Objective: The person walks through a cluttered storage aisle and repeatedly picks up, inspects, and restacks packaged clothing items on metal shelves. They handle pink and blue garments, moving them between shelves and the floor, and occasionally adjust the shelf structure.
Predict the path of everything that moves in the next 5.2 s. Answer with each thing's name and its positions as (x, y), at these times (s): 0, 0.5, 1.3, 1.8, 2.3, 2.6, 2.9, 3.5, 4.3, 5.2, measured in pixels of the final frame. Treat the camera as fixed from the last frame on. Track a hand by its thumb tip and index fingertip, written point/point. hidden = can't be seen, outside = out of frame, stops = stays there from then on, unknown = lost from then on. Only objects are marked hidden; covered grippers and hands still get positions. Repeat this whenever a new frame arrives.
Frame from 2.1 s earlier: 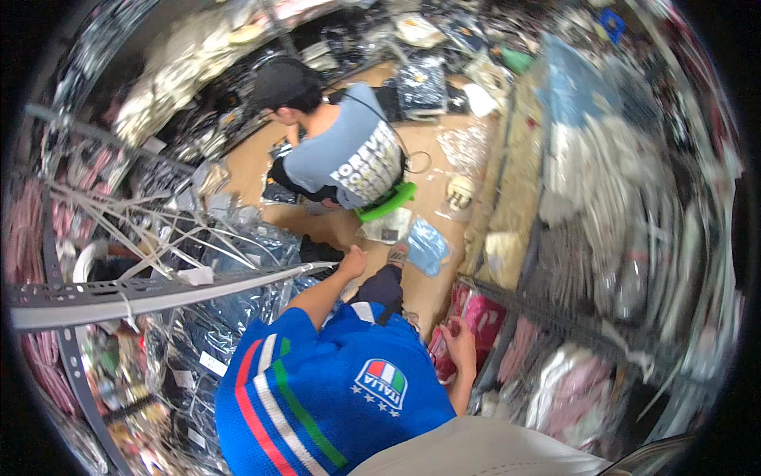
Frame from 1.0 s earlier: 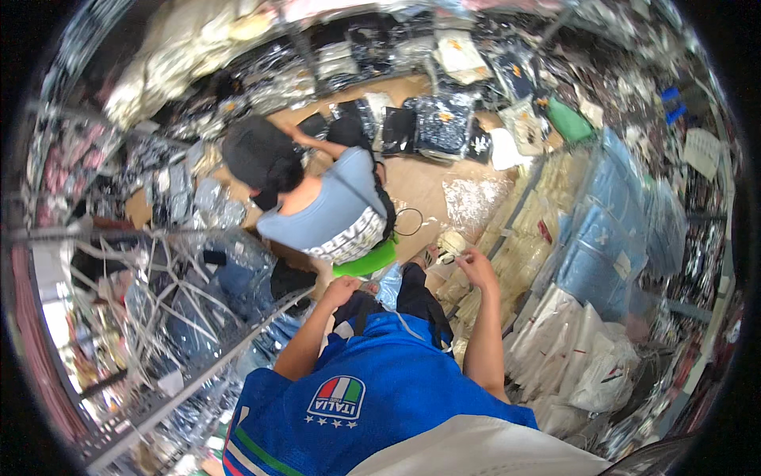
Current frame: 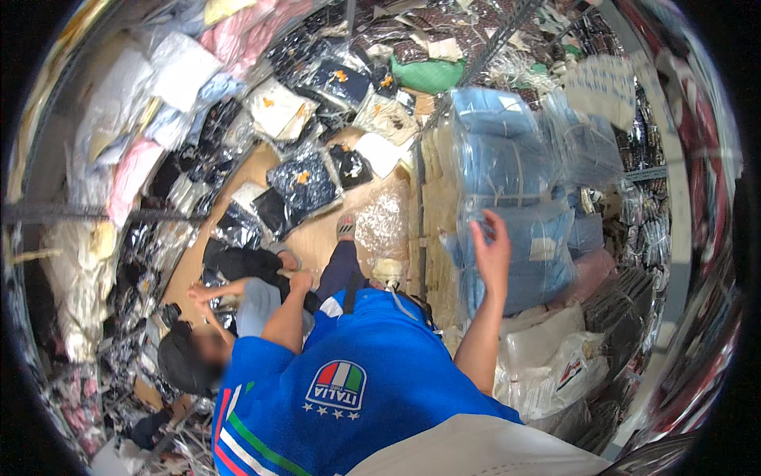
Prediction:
left hand: (308, 267)/(306, 272) (297, 222)/(301, 233) (304, 209)/(305, 220) (301, 210)/(301, 220) (306, 206)/(305, 218) (297, 215)/(298, 226) (298, 217)/(299, 226) (299, 216)/(300, 225) (296, 211)/(297, 221) (298, 209)/(298, 218)
right hand: (473, 226)/(485, 214) (512, 181)/(534, 185) (536, 193)/(563, 205) unknown

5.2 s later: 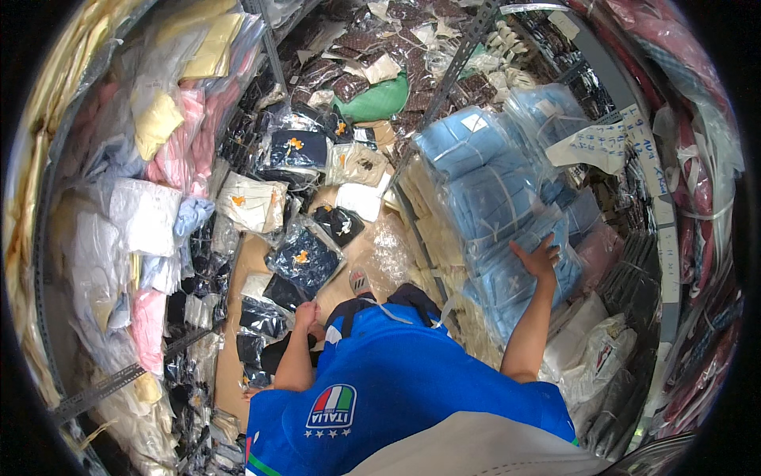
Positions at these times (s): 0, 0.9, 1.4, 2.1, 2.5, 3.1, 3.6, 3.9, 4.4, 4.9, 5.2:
left hand: (316, 300)/(319, 307) (317, 297)/(320, 303) (320, 288)/(322, 294) (528, 255)/(516, 239) (526, 261)/(514, 242) (546, 245)/(536, 220) (550, 243)/(541, 225) (548, 247)/(540, 224) (480, 273)/(475, 266) (337, 283)/(332, 290) (335, 290)/(337, 298)

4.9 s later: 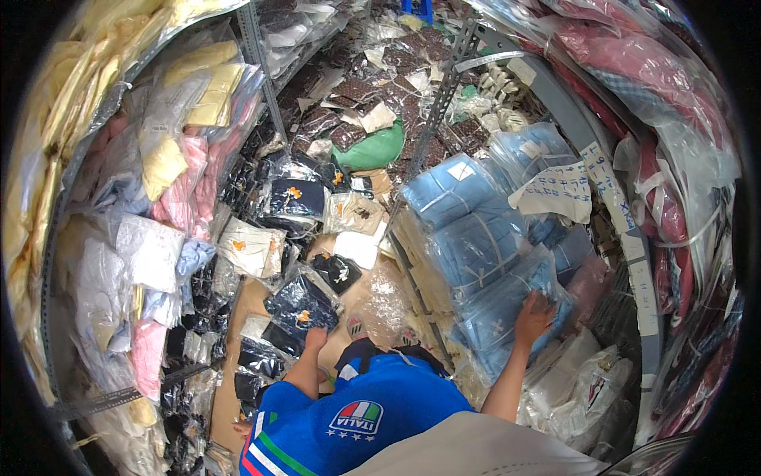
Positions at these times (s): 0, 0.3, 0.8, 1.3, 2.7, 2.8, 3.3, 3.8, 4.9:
light blue garment bundle in plastic: (511, 312) (505, 308) (384, 369) stops
left hand: (332, 329)/(327, 335) (329, 335)/(332, 343) (329, 304)/(330, 315) (326, 325)/(326, 334) (308, 331)/(311, 336) (302, 336)/(307, 342) (320, 385)/(329, 390) (335, 389)/(345, 392) (341, 402)/(353, 403)
right hand: (533, 295)/(549, 296) (548, 309)/(559, 308) (560, 330)/(555, 334) (513, 329)/(530, 326) (409, 281)/(414, 283) (397, 269)/(402, 267) (395, 153)/(400, 147) (374, 107)/(384, 102) (455, 39)/(461, 47)

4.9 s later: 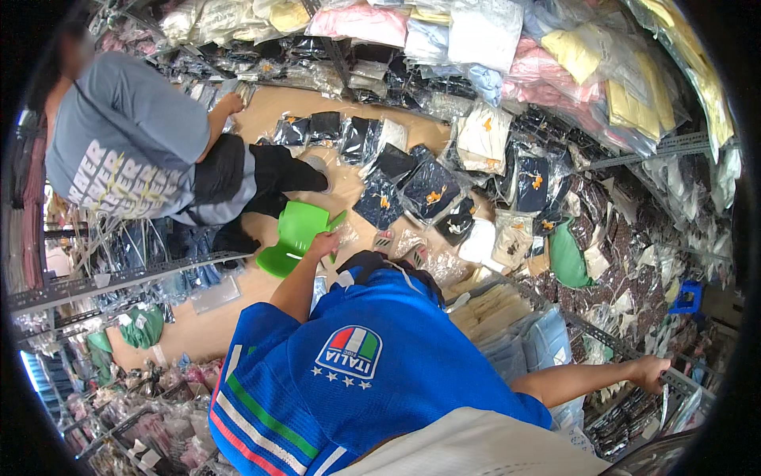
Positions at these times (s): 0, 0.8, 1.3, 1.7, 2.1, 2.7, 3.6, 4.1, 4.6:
left hand: (338, 232)/(335, 244) (347, 234)/(346, 241) (317, 232)/(318, 241) (313, 250)/(315, 258) (291, 300)/(302, 306) (251, 326)/(260, 324) (240, 376)/(248, 374) (240, 385)/(249, 387) (239, 388)/(245, 381)
right hand: (672, 363)/(665, 367) (674, 361)/(665, 382) (589, 246)/(592, 246) (419, 209)/(422, 204) (453, 238)/(457, 242) (275, 262)/(285, 253) (261, 290)/(260, 289) (197, 340)/(200, 335) (172, 337)/(173, 333)

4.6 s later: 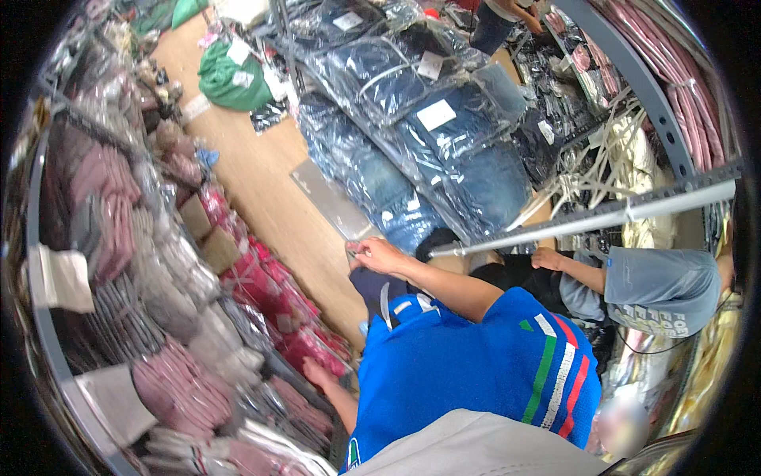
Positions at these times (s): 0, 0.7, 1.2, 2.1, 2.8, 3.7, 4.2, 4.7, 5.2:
left hand: (302, 355)/(309, 351) (279, 239)/(284, 248) (280, 196)/(278, 203) (386, 59)/(399, 37) (377, 56)/(389, 36) (388, 60)/(401, 35) (427, 68)/(446, 49) (437, 84)/(453, 55) (432, 85)/(444, 57)
right hand: (358, 257)/(360, 251) (401, 84)/(429, 74) (400, 90)/(426, 76) (413, 153)/(442, 156) (399, 193)/(423, 212) (389, 190)/(417, 206) (390, 186)/(421, 199) (390, 228)/(416, 246) (390, 225)/(416, 241)

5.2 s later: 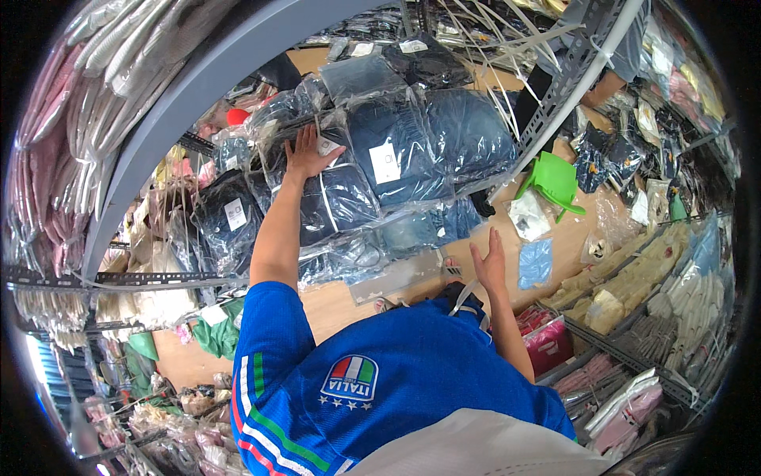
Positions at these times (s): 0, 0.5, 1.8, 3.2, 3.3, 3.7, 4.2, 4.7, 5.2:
left hand: (343, 151)/(310, 125) (352, 177)/(316, 147) (302, 195)/(275, 191) (323, 231)/(288, 197) (319, 229)/(287, 194) (318, 230)/(286, 192) (313, 217)/(290, 190) (321, 195)/(280, 187) (324, 169)/(286, 156)
right hand: (474, 247)/(496, 228) (469, 248)/(487, 226) (337, 234)/(341, 177) (339, 226)/(345, 168) (337, 224)/(345, 168) (367, 220)/(380, 186) (439, 230)/(452, 208) (459, 204)/(467, 182) (469, 214)/(474, 197)

